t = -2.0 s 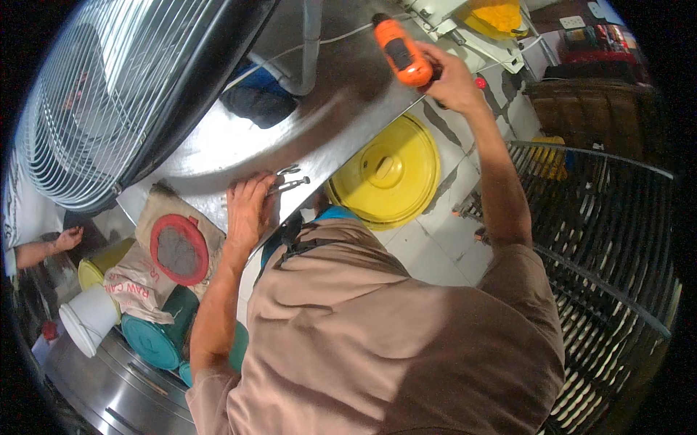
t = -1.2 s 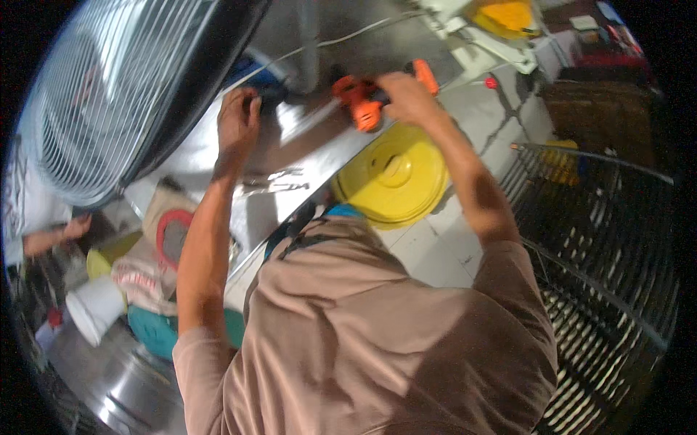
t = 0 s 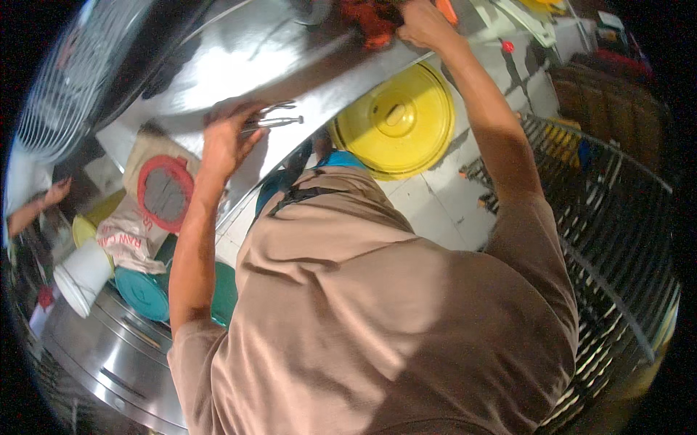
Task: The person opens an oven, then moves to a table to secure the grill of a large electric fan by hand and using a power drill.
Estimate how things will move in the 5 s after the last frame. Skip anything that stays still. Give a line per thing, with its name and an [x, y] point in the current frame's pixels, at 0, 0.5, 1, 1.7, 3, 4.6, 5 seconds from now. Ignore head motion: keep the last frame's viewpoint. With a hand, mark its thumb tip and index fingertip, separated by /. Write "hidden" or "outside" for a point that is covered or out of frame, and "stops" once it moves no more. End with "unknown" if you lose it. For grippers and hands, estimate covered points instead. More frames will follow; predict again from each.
small metal screw: hidden hidden hidden [289, 71] [282, 64] outside hidden
left hand: [260, 134]/[258, 110] [247, 139]/[245, 114] [249, 137]/[244, 113] [283, 89]/[283, 74] [274, 69]/[274, 65] outside outside
right hand: [393, 21]/[393, 7] [378, 121]/[379, 118] [369, 119]/[368, 116] [298, 74]/[297, 63] [294, 48]/[291, 56] outside unknown

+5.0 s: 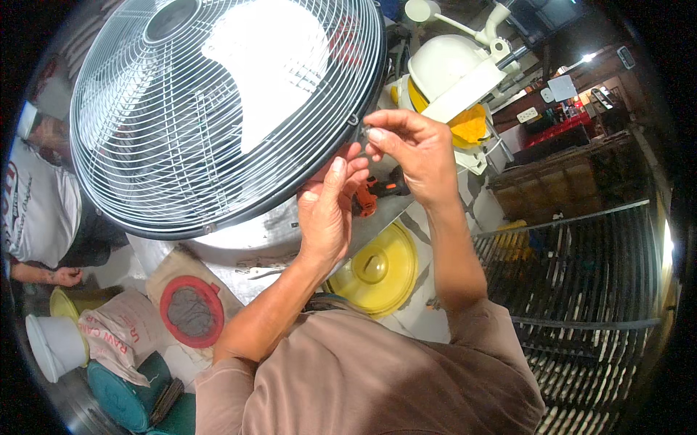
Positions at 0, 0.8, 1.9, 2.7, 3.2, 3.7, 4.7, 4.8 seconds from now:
orange and black cordless drill: [370, 195] [370, 195] [370, 195] [390, 184] [434, 180] [509, 150] [509, 120] [493, 88]
small metal screw: [365, 128] [353, 117] [355, 119] hidden hidden [365, 116] [366, 116] [359, 115]
left hand: [336, 159]/[349, 146] [342, 156]/[357, 147] [349, 122]/[356, 117] stops
right hand: [375, 132]/[369, 120] [368, 116]/[368, 112] [357, 116]/[363, 116] [389, 192]/[378, 178] [434, 204]/[437, 171] [486, 193]/[491, 159] [500, 167]/[499, 125] [489, 148]/[482, 96]

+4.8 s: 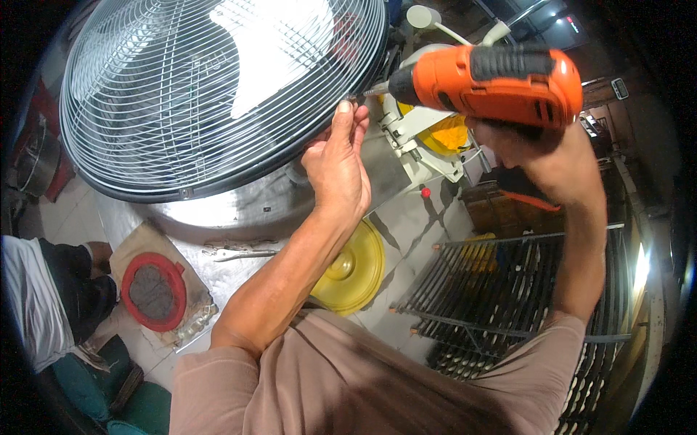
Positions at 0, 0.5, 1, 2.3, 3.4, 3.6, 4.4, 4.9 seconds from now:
orange and black cordless drill: [492, 87] [489, 70] [499, 86] [490, 98] [342, 189] [356, 179] stops
left hand: [344, 107]/[351, 106] [348, 107]/[354, 107] [348, 108]/[356, 108] [347, 111]/[358, 112] [329, 118]/[345, 115] [313, 121]/[336, 117] [330, 118]/[350, 123] [337, 124]/[356, 129]
right hand: [483, 142]/[481, 94] [486, 131]/[481, 86] [489, 139]/[487, 102] [485, 137]/[484, 107] [354, 190]/[358, 169] [370, 133]/[377, 114] [365, 114]/[366, 103] [363, 111]/[363, 103]

